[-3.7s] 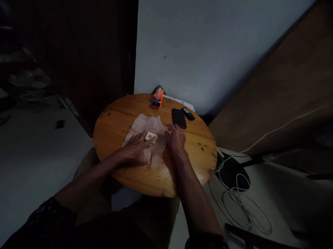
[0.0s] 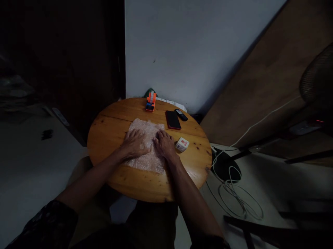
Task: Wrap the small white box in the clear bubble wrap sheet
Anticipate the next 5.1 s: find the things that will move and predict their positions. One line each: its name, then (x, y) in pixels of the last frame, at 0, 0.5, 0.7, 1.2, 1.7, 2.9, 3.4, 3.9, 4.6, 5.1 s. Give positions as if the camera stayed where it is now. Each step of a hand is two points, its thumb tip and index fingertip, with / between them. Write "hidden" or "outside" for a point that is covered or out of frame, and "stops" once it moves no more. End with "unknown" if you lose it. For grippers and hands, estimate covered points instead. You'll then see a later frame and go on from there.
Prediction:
small white box with red logo: (182, 145) (182, 145) (182, 145) (182, 145) (182, 145) hidden (169, 135) (154, 135) (147, 140) (147, 142)
clear bubble wrap sheet: (148, 146) (147, 145) (146, 146) (145, 145) (145, 145) (142, 142) (142, 142) (141, 144) (145, 148) (146, 148)
left hand: (149, 150)/(145, 135) (147, 147)/(142, 132) (142, 142)/(140, 131) (140, 141)/(139, 132) (141, 141)/(136, 131) (162, 166)/(162, 147) (163, 167)/(163, 148) (162, 166)/(162, 146) (140, 157)/(141, 137) (140, 157)/(141, 137)
right hand: (155, 137)/(156, 133) (157, 137)/(157, 133) (157, 137)/(157, 133) (158, 137)/(157, 133) (158, 136)/(157, 133) (166, 137)/(164, 128) (167, 139)/(168, 136) (155, 135)/(158, 136) (148, 148)/(148, 136) (148, 149)/(148, 138)

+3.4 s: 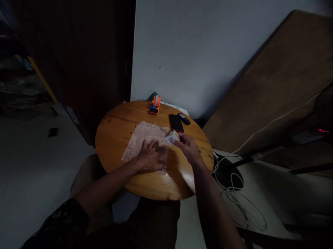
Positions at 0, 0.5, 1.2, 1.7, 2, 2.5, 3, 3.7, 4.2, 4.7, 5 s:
small white box with red logo: (173, 137) (159, 136) (151, 141) (151, 143) (150, 142) (151, 142) (151, 143) (150, 142) (150, 142) stops
clear bubble wrap sheet: (146, 143) (145, 144) (149, 148) (150, 149) (149, 148) (151, 148) (150, 148) (149, 146) (148, 147) (149, 147) (151, 138)
left hand: (166, 167)/(166, 149) (165, 166)/(165, 148) (144, 157)/(146, 138) (144, 157)/(146, 138) (144, 157)/(146, 138) (145, 157)/(146, 137) (145, 157)/(146, 137) (132, 165)/(139, 158) (134, 164)/(138, 167) (138, 158)/(140, 161) (140, 142)/(141, 142)
right hand: (171, 141)/(172, 138) (160, 136)/(162, 137) (152, 149)/(152, 138) (152, 149)/(153, 140) (151, 149)/(152, 139) (151, 148)/(152, 139) (151, 149)/(152, 139) (152, 149)/(151, 139) (152, 148)/(152, 139) (152, 148)/(151, 138) (156, 142)/(154, 136)

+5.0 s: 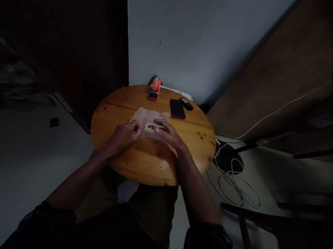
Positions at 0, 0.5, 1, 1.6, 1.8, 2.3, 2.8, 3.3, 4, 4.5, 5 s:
clear bubble wrap sheet: (150, 125) (152, 125) (153, 125) (152, 125) (149, 122) (145, 123) (142, 123) (150, 121) (155, 125) (155, 128) (155, 124)
left hand: (137, 130)/(139, 130) (145, 121)/(147, 116) (150, 126)/(147, 127) (151, 127)/(151, 123) (151, 126)/(152, 124) (138, 126)/(139, 121) (134, 127)/(129, 125) (148, 128)/(149, 126) (152, 132)/(151, 130) (152, 130)/(153, 128) (153, 130)/(154, 128)
right hand: (154, 129)/(152, 122) (158, 125)/(162, 128) (157, 125)/(160, 128) (161, 125)/(159, 124) (150, 131)/(148, 130) (149, 132)/(147, 128) (149, 132)/(144, 127) (148, 133)/(146, 127) (163, 129)/(161, 125) (163, 130)/(168, 119) (156, 125)/(159, 118)

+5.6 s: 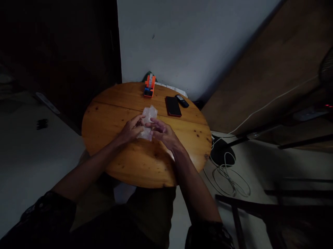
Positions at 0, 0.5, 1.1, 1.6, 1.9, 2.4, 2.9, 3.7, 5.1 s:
clear bubble wrap sheet: (148, 123) (149, 122) (148, 123) (148, 124) (149, 122) (148, 122) (150, 124) (144, 134) (146, 129)
left hand: (142, 129)/(148, 117) (145, 130)/(148, 119) (144, 130)/(150, 126) (145, 131)/(150, 127) (145, 130)/(151, 125) (145, 130)/(151, 126) (145, 130)/(147, 126) (143, 133)/(143, 129) (147, 129)/(147, 125)
right hand: (149, 132)/(148, 119) (147, 136)/(146, 117) (157, 123)/(158, 117) (148, 120)/(152, 120) (146, 118)/(150, 119) (148, 114)/(151, 116) (148, 120)/(153, 120) (147, 140)/(143, 133) (151, 129)/(150, 126)

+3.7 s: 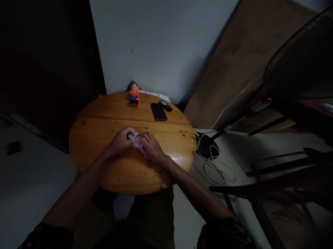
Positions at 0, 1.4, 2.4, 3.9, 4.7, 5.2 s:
left hand: (135, 140)/(135, 136) (138, 136)/(137, 132) (139, 136)/(138, 133) (140, 137)/(139, 132) (137, 135)/(134, 124) (136, 134)/(135, 124)
right hand: (139, 146)/(135, 139) (142, 136)/(141, 132) (140, 137)/(139, 135) (140, 128)/(141, 120) (139, 130)/(135, 127) (140, 134)/(134, 133)

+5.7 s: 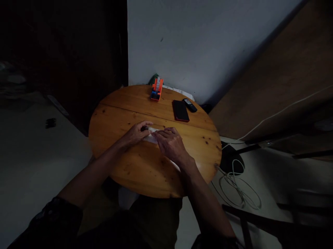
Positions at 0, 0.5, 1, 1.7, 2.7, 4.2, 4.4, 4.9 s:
right hand: (157, 137)/(149, 135) (160, 137)/(150, 132) (165, 133)/(157, 124) (161, 134)/(152, 124) (164, 132)/(157, 126) (156, 120)/(160, 115) (156, 120)/(158, 117) (155, 125)/(154, 122)

